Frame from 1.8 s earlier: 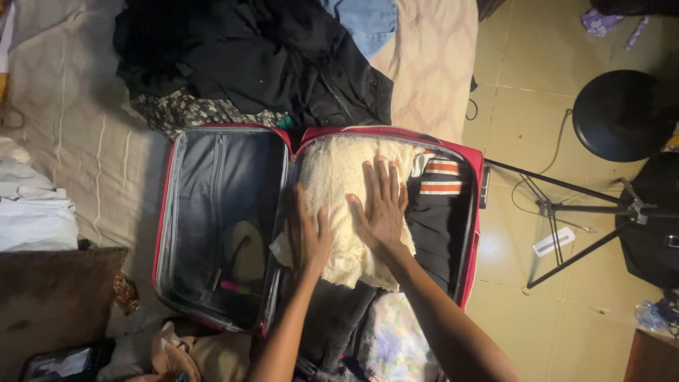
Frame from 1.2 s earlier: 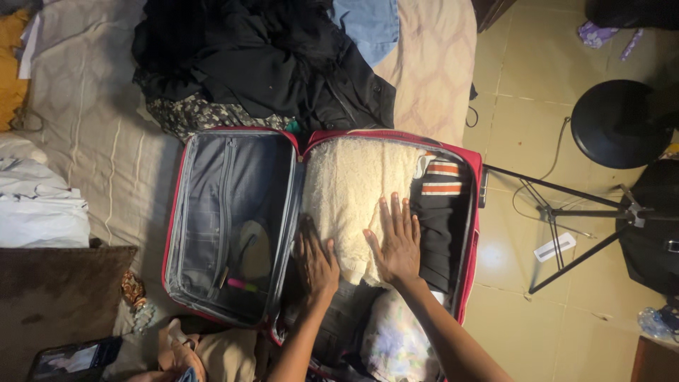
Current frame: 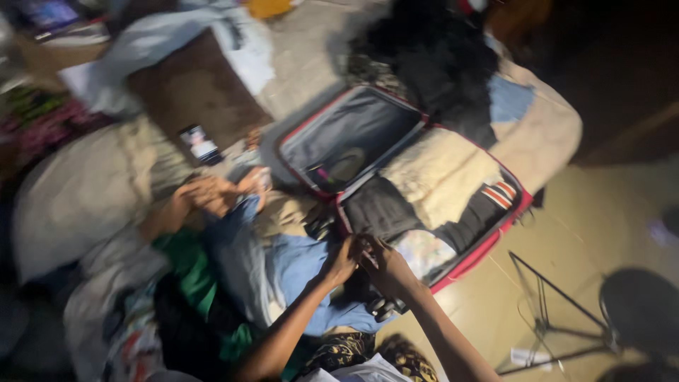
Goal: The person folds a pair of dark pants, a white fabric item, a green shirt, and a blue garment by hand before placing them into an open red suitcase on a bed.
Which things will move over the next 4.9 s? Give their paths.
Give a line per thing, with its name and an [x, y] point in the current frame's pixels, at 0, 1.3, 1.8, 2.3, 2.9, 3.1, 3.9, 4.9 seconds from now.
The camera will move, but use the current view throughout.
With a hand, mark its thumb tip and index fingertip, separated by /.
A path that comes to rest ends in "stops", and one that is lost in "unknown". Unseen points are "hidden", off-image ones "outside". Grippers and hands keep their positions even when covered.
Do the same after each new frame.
green shirt: [193, 274] [193, 274] [195, 281] [160, 266] outside outside outside outside
left hand: [360, 248]/[360, 235] [214, 335]/[219, 334] [212, 314]/[214, 313] [185, 263]/[198, 278] [134, 304]/[141, 306] [69, 342]/[88, 338] outside outside
right hand: [362, 259]/[361, 236] [221, 358]/[217, 351] [229, 277]/[229, 277] [207, 290]/[201, 289] [217, 343]/[215, 312] [245, 357]/[236, 338] outside outside

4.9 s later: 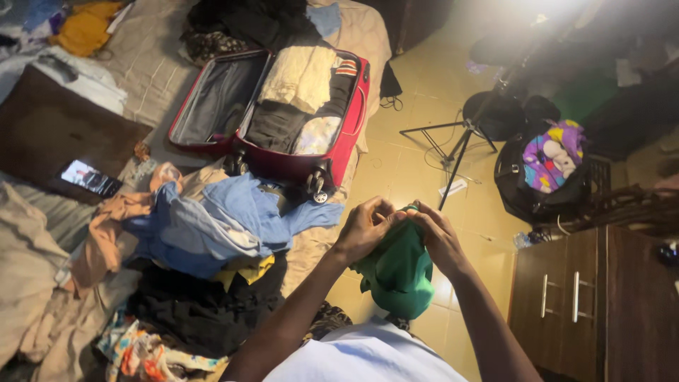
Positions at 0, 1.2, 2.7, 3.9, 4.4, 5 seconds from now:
green shirt: [399, 265] [391, 270] [381, 248] [399, 249] [393, 253] [388, 233]
left hand: [400, 215]/[392, 216] [392, 219]/[390, 227] [335, 186]/[330, 190] [328, 174]/[323, 178] [376, 166]/[373, 172] [358, 176]/[352, 173]
right hand: [417, 213]/[406, 211] [407, 228]/[409, 238] [416, 223]/[426, 232] [467, 228]/[470, 238] [403, 228]/[412, 216] [426, 206]/[427, 198]

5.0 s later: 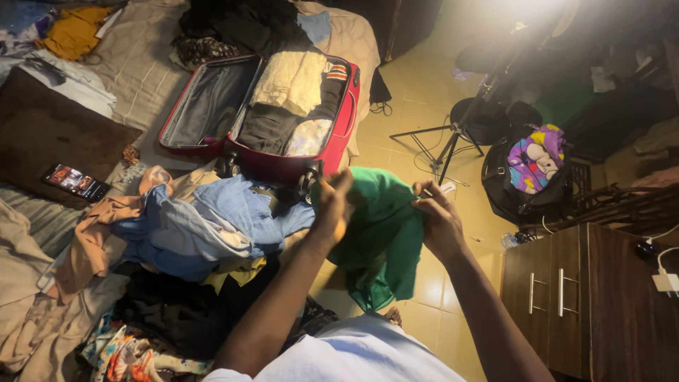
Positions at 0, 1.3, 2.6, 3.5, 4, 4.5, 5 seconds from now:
green shirt: [380, 228] [383, 249] [385, 232] [383, 207] [376, 250] [372, 235] [384, 216]
left hand: [350, 173]/[343, 170] [371, 216]/[366, 193] [347, 191]/[345, 187] [356, 130]/[346, 130] [391, 169]/[384, 171] [391, 180]/[398, 170] [346, 198]/[352, 187]
right hand: [417, 202]/[418, 193] [397, 206]/[400, 207] [452, 201]/[455, 191] [436, 152]/[441, 148] [402, 173]/[399, 172] [395, 202]/[403, 173] [426, 188]/[425, 176]

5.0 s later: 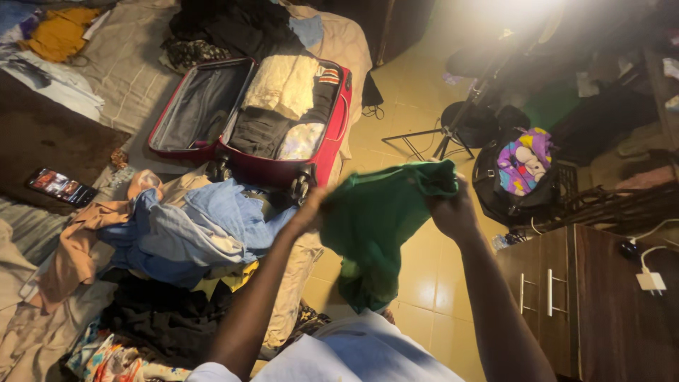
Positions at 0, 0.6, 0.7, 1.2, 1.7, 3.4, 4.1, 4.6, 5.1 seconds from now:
green shirt: [377, 221] [404, 185] [398, 193] [380, 212] [401, 205] [372, 237] [388, 218] [369, 195] [349, 208]
left hand: [338, 203]/[344, 191] [358, 132]/[370, 122] [361, 146]/[372, 126] [340, 153]/[337, 149] [390, 224]/[389, 197] [331, 185]/[354, 182] [378, 201]/[375, 186] [353, 138]/[364, 135] [333, 137]/[343, 149]
right hand: [418, 192]/[416, 180] [456, 172]/[458, 153] [431, 193]/[428, 173] [414, 201]/[409, 184] [426, 183]/[420, 172] [416, 202]/[404, 197] [466, 149]/[437, 169] [431, 212]/[384, 205] [373, 250]/[364, 231]

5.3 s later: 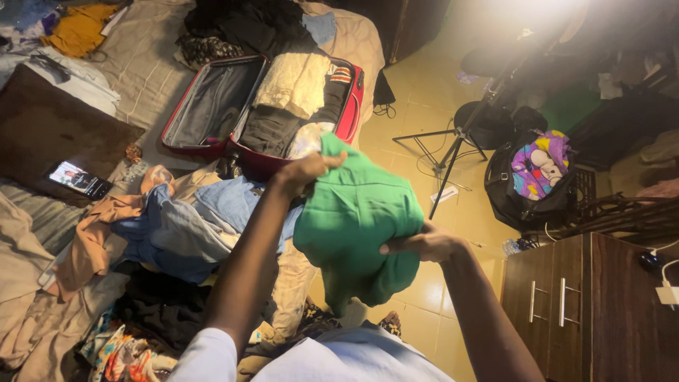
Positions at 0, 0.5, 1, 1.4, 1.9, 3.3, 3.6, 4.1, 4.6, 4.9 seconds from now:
green shirt: [358, 221] [368, 226] [375, 223] [389, 214] [380, 202] [369, 220] [361, 237] [368, 220] [380, 216] [377, 216]
left hand: [344, 152]/[351, 168] [337, 186]/[361, 191] [324, 188]/[358, 195] [367, 213]/[375, 195] [351, 176]/[362, 172] [354, 162]/[364, 168] [329, 187]/[338, 192] [328, 179]/[343, 186] [356, 203]/[368, 186] [358, 200]/[368, 186]
right hand: [388, 250]/[376, 231] [417, 187]/[402, 181] [411, 206]/[405, 190] [426, 187]/[417, 177] [426, 219]/[420, 206] [397, 228]/[384, 222] [396, 250]/[384, 235] [429, 200]/[415, 199] [432, 150]/[416, 155] [459, 161]/[430, 173]

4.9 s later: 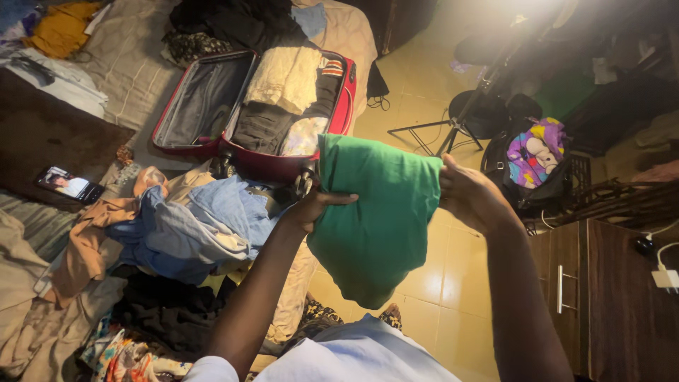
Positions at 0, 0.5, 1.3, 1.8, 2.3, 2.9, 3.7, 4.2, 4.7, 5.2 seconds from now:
green shirt: [373, 214] [350, 214] [374, 218] [386, 220] [369, 216] [381, 221] [378, 227] [350, 234] [300, 229] [276, 197]
left hand: [353, 199]/[363, 185] [326, 168]/[337, 175] [348, 236]/[322, 166] [352, 199]/[350, 179] [345, 191]/[347, 170] [341, 215]/[349, 197] [348, 232]/[326, 168] [329, 218]/[289, 154] [274, 195]/[276, 188] [251, 168]/[257, 178]
right hand: [455, 156]/[426, 169] [383, 204]/[396, 185] [419, 189]/[421, 170] [468, 188]/[442, 199] [400, 224]/[400, 207] [415, 189]/[410, 189] [419, 198]/[440, 166] [388, 216]/[375, 211] [365, 186]/[334, 201] [295, 192]/[300, 180]

